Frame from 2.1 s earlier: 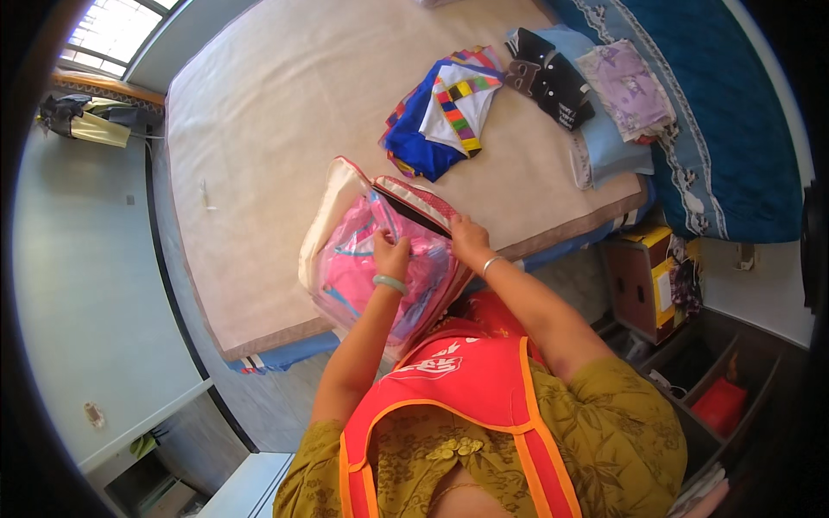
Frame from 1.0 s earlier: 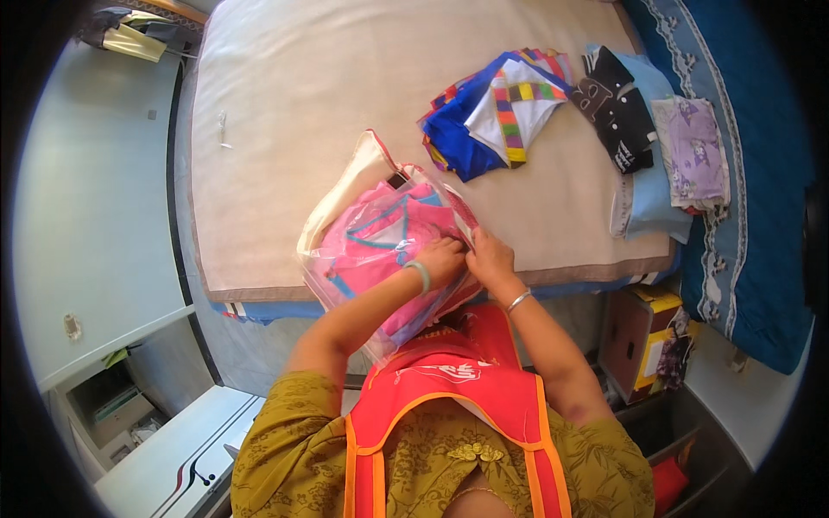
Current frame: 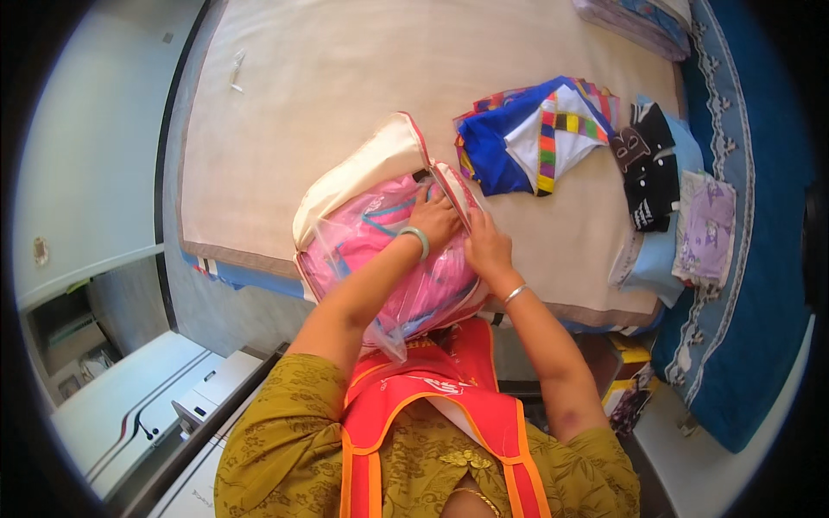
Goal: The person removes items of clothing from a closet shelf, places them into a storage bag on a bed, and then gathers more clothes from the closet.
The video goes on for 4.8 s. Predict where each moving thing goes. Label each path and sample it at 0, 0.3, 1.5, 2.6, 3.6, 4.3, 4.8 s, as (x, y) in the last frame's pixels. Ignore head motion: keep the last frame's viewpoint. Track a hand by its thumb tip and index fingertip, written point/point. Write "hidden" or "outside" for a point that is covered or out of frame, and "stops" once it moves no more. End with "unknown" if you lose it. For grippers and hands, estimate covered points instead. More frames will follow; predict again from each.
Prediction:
folded blue and white costume with colorful trim: (535, 135) (535, 135) (535, 135) (535, 135) (542, 132) (578, 202) (382, 289)
left hand: (459, 221)/(460, 204) (449, 225)/(446, 190) (361, 268)/(345, 238) (465, 218)/(445, 185) (500, 152)/(483, 146) (538, 209)/(529, 190) (342, 282)/(342, 262)
right hand: (472, 236)/(471, 212) (458, 218)/(460, 193) (403, 342)/(384, 328) (546, 229)/(543, 224) (576, 126)/(575, 113) (631, 203)/(622, 181) (472, 247)/(469, 223)

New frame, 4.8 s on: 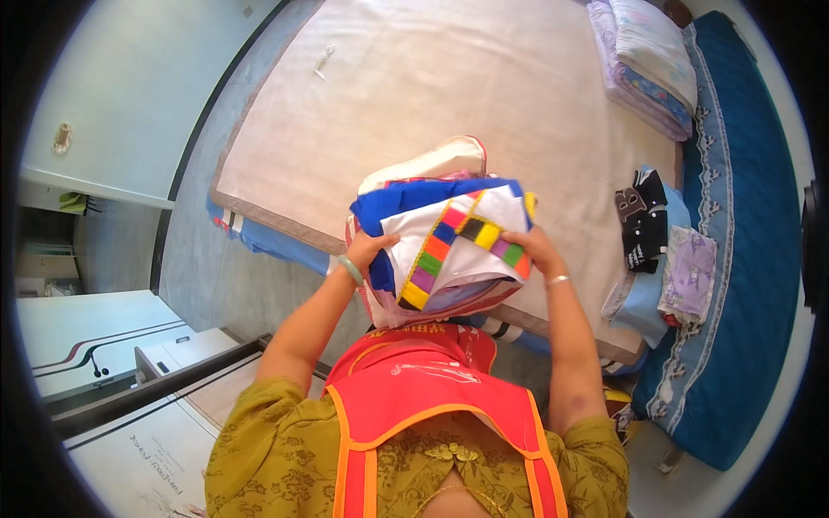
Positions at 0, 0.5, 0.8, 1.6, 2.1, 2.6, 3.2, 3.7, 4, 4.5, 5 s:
pink dotted storage bag with cream lid: (421, 175) (421, 175) (421, 175) (478, 225) (472, 244) (477, 262) stops
folded blue and white costume with colorful trim: (443, 243) (426, 248) (430, 246) (458, 237) (495, 270) (496, 324) (534, 380) (459, 509) stops
left hand: (402, 238)/(402, 226) (397, 246)/(397, 232) (389, 254)/(385, 241) (468, 236)/(481, 236) (468, 235)/(488, 223) (470, 222)/(486, 211) (486, 211)/(495, 192) (534, 283)/(553, 278) (565, 311)/(577, 310) (584, 338)/(591, 337) (562, 354)/(564, 350)
right hand: (510, 236)/(508, 223) (505, 234)/(506, 221) (491, 227)/(495, 220) (485, 258)/(488, 245) (502, 281)/(506, 272) (463, 378)/(468, 371) (462, 451)/(465, 445) (435, 459)/(433, 456) (429, 457)/(429, 453) (424, 461)/(422, 459) (436, 511)/(428, 517)

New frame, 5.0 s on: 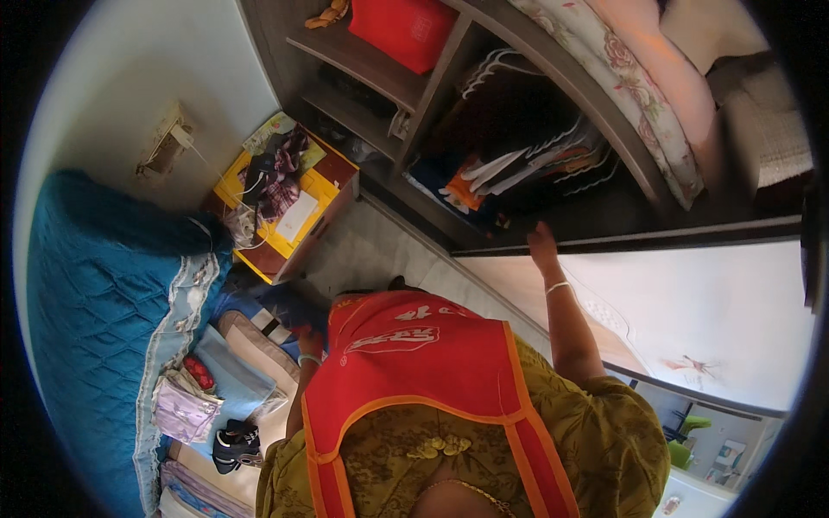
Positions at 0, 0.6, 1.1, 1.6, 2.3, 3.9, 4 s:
bunch of light-colored clothes on hangers: (518, 168) (518, 168) (518, 168) (518, 168) (513, 170) (543, 176) (543, 176)
left hand: (317, 329)/(311, 325) (286, 267)/(288, 263) (272, 306)/(272, 302) (296, 345)/(294, 339) (270, 327)/(267, 318) (402, 172)/(426, 148) (425, 165)/(448, 142)
right hand: (527, 234)/(537, 219) (527, 189)/(538, 179) (511, 64)/(513, 46) (534, 88)/(536, 75) (536, 116)/(539, 111) (514, 102)/(524, 95) (519, 105)/(531, 99)

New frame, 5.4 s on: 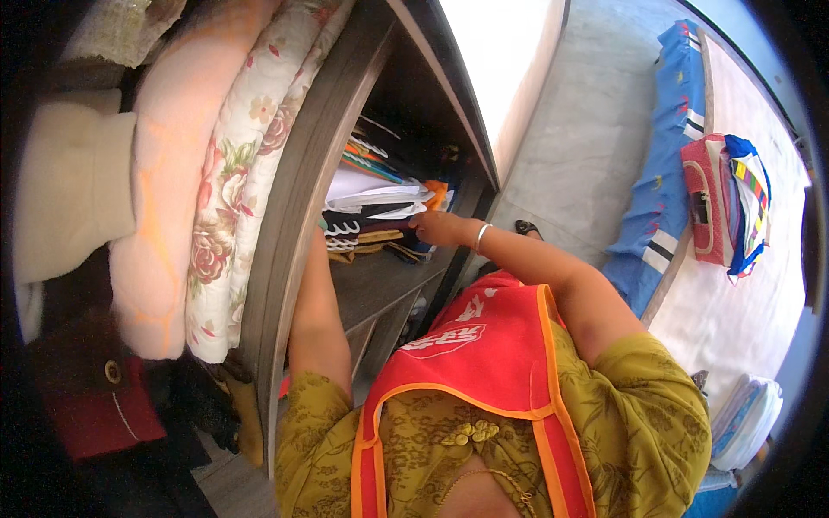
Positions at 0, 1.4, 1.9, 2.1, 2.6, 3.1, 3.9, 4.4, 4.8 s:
bunch of light-colored clothes on hangers: (378, 188) (389, 200) (373, 206) (373, 205) (375, 202) stops
left hand: (309, 166)/(295, 166) (316, 179)/(310, 179) (310, 168)/(294, 171) (316, 166)/(290, 168) (305, 193)/(292, 194) (318, 200)/(301, 200) (313, 200)/(306, 196) (320, 192)/(310, 190) (328, 198)/(316, 185)
right hand: (419, 233)/(411, 228) (330, 190)/(318, 164) (358, 210)/(342, 184) (357, 160)/(351, 146) (387, 114)/(384, 116) (390, 111)/(383, 107) (443, 269)/(442, 268) (447, 267)/(453, 268) (463, 270)/(460, 269)

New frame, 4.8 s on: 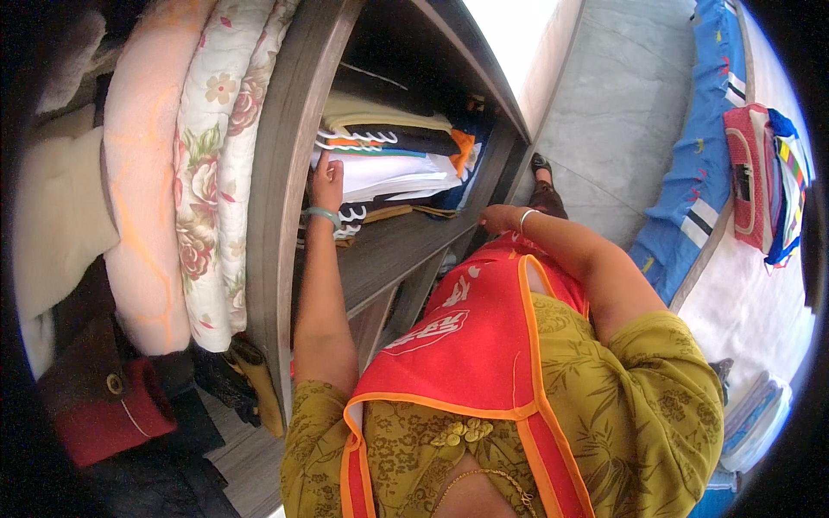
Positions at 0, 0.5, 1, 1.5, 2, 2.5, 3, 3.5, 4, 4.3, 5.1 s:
bunch of light-colored clothes on hangers: (391, 155) (388, 156) (389, 154) (390, 160) (396, 142) (395, 135) (394, 125) (389, 113) (385, 112) stops
left hand: (340, 160)/(327, 148) (365, 193)/(357, 165) (362, 206)/(353, 198) (338, 194)/(334, 175) (343, 139)/(338, 124) (347, 132)/(340, 117) (346, 136)/(339, 118) (354, 161)/(342, 134) (339, 142)/(332, 141) stops
right hand: (491, 230)/(488, 228) (494, 226)/(492, 223) (426, 172)/(419, 166) (446, 230)/(448, 228) (466, 246)/(468, 243) (468, 241)/(469, 239) (404, 184)/(395, 171) (393, 166)/(393, 161) (402, 155)/(402, 155) (389, 168)/(381, 157) (354, 210)/(344, 193)

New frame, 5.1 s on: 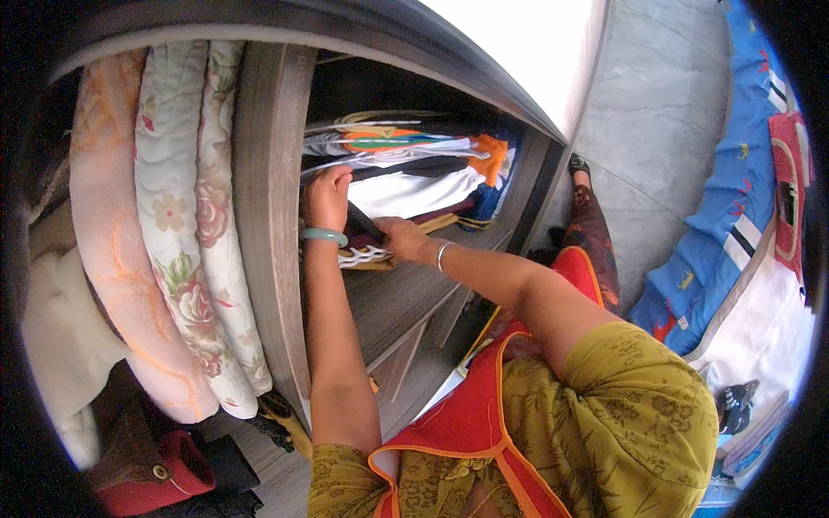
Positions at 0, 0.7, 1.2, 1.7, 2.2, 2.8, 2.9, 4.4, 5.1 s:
black garment on white hanger: (367, 223) (360, 223) (362, 226) (326, 234) (334, 224) (341, 235) (340, 267) (393, 285) (402, 394)
bunch of light-colored clothes on hangers: (395, 146) (395, 152) (395, 158) (395, 158) (395, 158) (400, 156) (394, 165) (376, 164) (395, 162)
left hand: (348, 176)/(345, 170) (349, 196)/(348, 174) (352, 214)/(350, 190) (312, 223)/(308, 211) (361, 194)/(330, 196) (307, 235)/(294, 231) (289, 272)/(284, 263) (292, 315)/(277, 310) (423, 391)/(410, 375)
right hand: (379, 241)/(367, 223) (387, 225)/(375, 199) (372, 209)/(369, 208) (374, 209)/(373, 204) (376, 210)/(358, 199) (355, 191)/(349, 198) (357, 194)/(352, 200) (380, 194)/(378, 206) (396, 285)/(390, 269)

